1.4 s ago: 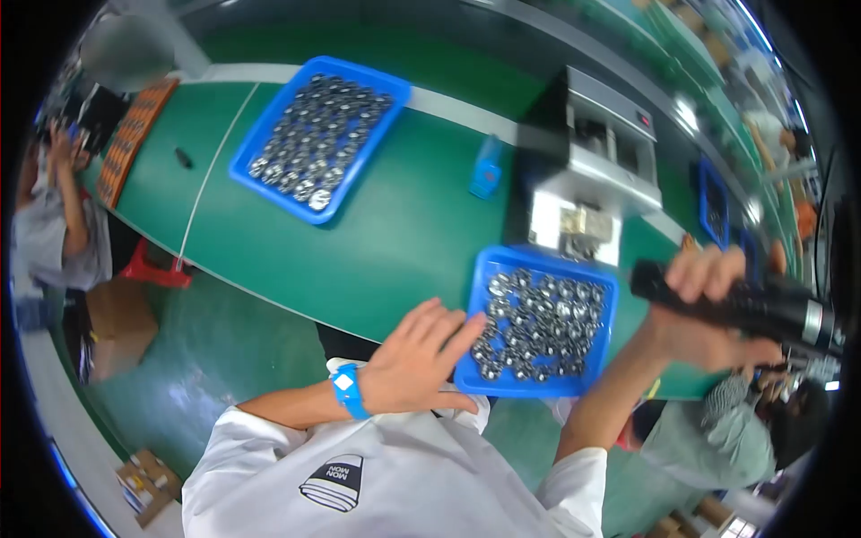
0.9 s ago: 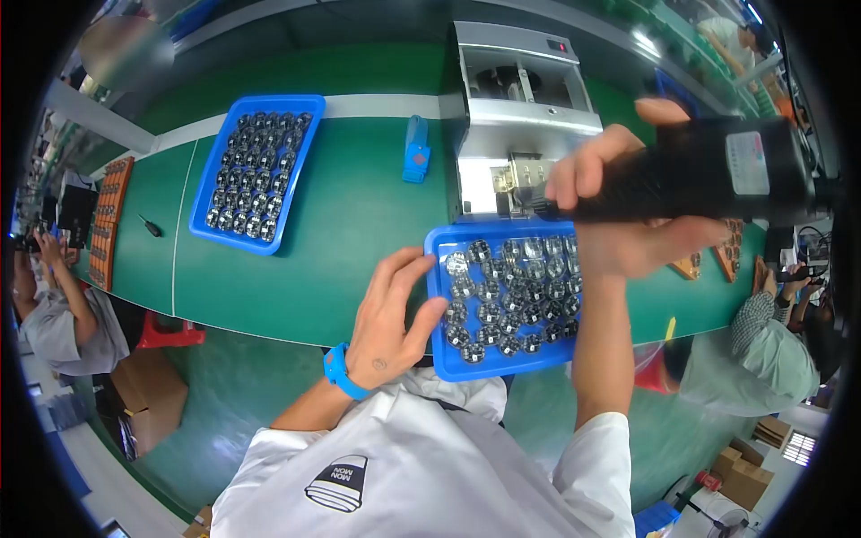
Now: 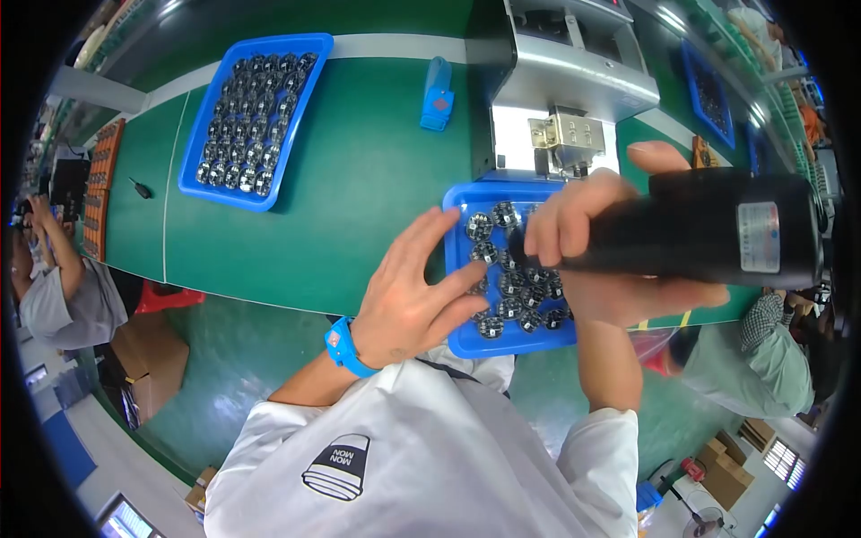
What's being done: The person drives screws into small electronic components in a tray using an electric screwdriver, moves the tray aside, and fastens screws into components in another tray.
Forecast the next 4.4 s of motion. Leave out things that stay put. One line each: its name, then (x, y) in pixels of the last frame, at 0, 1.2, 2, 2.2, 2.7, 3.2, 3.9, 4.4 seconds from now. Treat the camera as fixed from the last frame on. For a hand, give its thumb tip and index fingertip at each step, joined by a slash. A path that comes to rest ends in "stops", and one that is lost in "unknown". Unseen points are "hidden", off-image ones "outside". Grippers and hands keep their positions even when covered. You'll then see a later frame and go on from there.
black electric screwdriver: (673, 229) (638, 238) (737, 206) (772, 124) (778, 171) (760, 160) (638, 200) (624, 235)
right hand: (733, 316)/(639, 118) (685, 342)/(589, 131) (817, 288)/(779, 98) unknown

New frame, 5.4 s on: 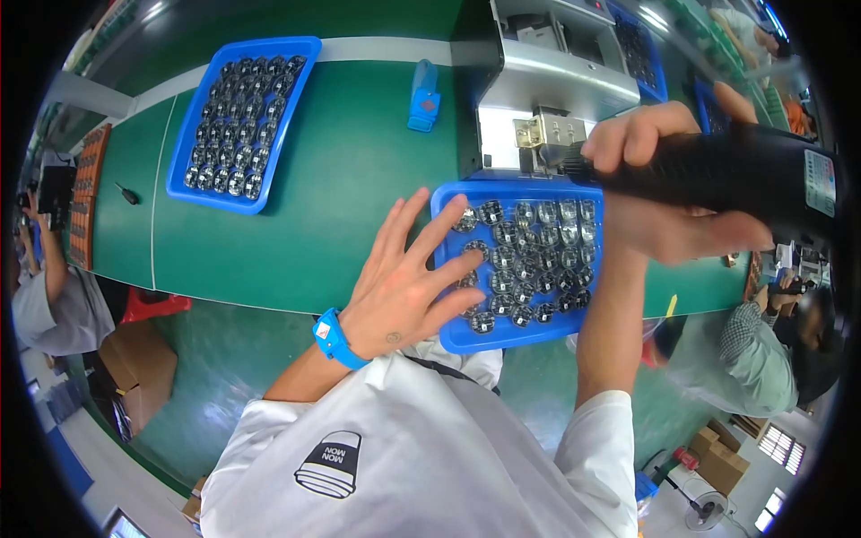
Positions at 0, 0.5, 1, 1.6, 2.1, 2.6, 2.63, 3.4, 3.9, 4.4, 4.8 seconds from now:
black electric screwdriver: (706, 171) (648, 214) (627, 221) (706, 198) (710, 162) (706, 205) (711, 198) (643, 246) (619, 249) (622, 259) (703, 195)
right hand: (764, 275)/(719, 73) (705, 290)/(594, 123) (659, 297)/(550, 151) (782, 318)/(759, 92) (761, 286)/(719, 77) (774, 309)/(749, 110) (776, 304)/(751, 105) (701, 332)/(614, 144) (655, 313)/(560, 153) (698, 316)/(609, 117) (786, 315)/(760, 91)

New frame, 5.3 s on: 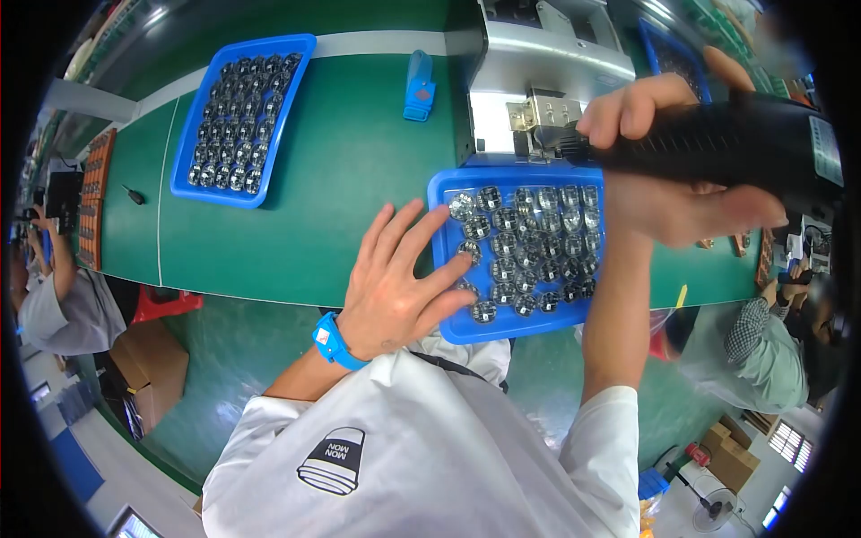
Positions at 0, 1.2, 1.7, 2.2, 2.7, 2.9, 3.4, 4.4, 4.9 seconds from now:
black electric screwdriver: (706, 145) (606, 215) (592, 230) (704, 164) (700, 131) (661, 223) (614, 247) (702, 167) (707, 153)
left hand: (465, 301)/(462, 262) (461, 293)/(459, 260) (461, 292)/(457, 261) (463, 290)/(460, 256) (462, 289)/(459, 255) (460, 289)/(459, 253) (461, 288)/(456, 255) (453, 328)/(451, 298) (467, 324)/(461, 277)
right hand: (786, 271)/(718, 43) (660, 278)/(513, 122) (653, 259)/(500, 110) (791, 300)/(752, 50) (772, 256)/(682, 35) (733, 300)/(623, 103) (648, 319)/(534, 147) (781, 324)/(765, 66) (781, 307)/(747, 57)

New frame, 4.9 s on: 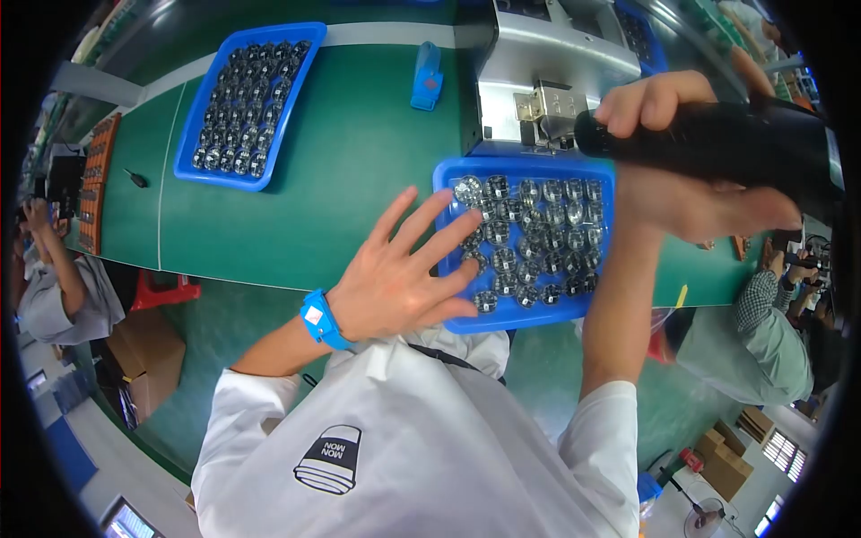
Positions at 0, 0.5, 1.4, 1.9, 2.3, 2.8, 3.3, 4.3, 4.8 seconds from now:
black electric screwdriver: (713, 144) (724, 144) (643, 245) (623, 276) (658, 245) (718, 132) (683, 135) (603, 290) (580, 325)
left hand: (470, 313)/(466, 266) (472, 304)/(464, 270) (472, 294)/(463, 265) (471, 293)/(463, 263) (472, 294)/(464, 264) (477, 306)/(473, 260) unknown
right hand: (785, 298)/(750, 53) (794, 274)/(724, 44) (708, 319)/(600, 158) (652, 319)/(553, 158) (733, 322)/(648, 113) (785, 248)/(726, 36) (778, 259)/(648, 32) (567, 315)/(535, 241) (494, 312)/(492, 272)

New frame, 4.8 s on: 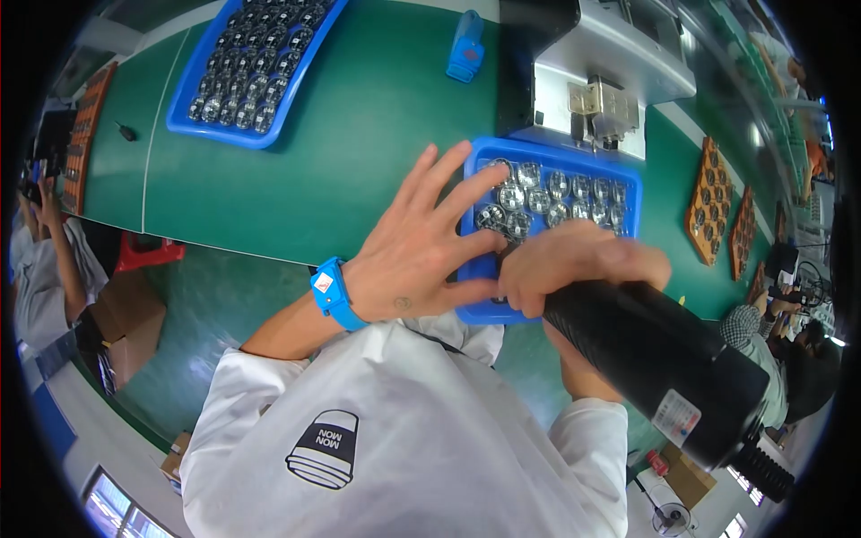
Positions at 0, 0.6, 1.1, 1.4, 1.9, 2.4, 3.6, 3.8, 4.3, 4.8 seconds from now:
black electric screwdriver: (639, 347) (606, 381) (736, 219) (744, 170) (761, 174) (754, 146) (698, 282) (683, 279) (674, 311) (654, 358)
left hand: (483, 282)/(488, 247) (479, 284)/(491, 251) (490, 296)/(492, 257) (487, 340)/(494, 294) (483, 324)/(490, 276) stops
right hand: (552, 323)/(551, 279) (512, 341)/(519, 325) (804, 336)/(799, 128) (826, 237)/(780, 74) (823, 205)/(747, 41) (816, 228)/(730, 52) (739, 359)/(713, 179) (724, 352)/(687, 181) (693, 311)/(623, 208) (621, 287)/(571, 316)

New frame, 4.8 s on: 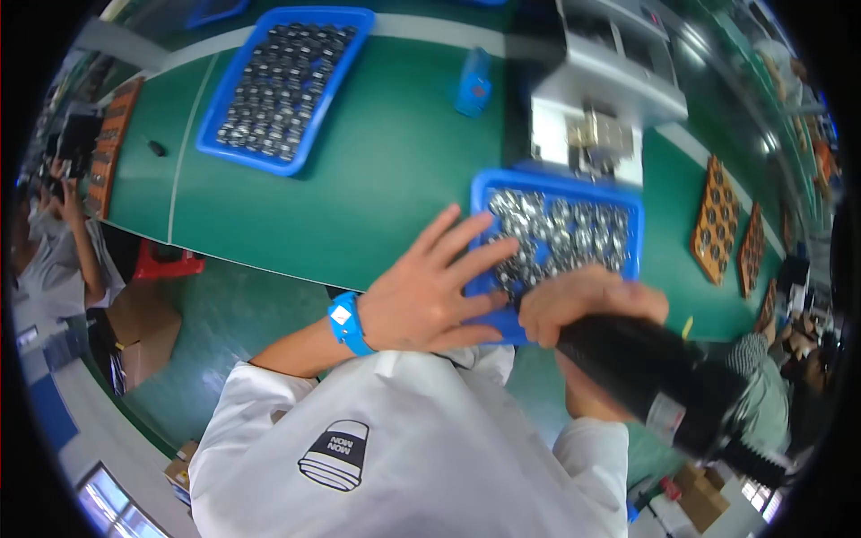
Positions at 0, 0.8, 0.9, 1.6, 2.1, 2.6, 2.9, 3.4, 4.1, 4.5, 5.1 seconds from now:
black electric screwdriver: (639, 370) (651, 329) (711, 300) (759, 221) (758, 227) (755, 236) (755, 250) (756, 257) (764, 247) (767, 184) (657, 359)
right hand: (605, 304)/(560, 332) (681, 406)/(647, 234) (743, 378)/(720, 186) (784, 324)/(779, 140) (771, 335)/(779, 151) (764, 344)/(784, 165) (760, 360)/(790, 178) (753, 354)/(765, 153) (774, 361)/(792, 160) (795, 288)/(728, 76) (683, 431)/(672, 291)

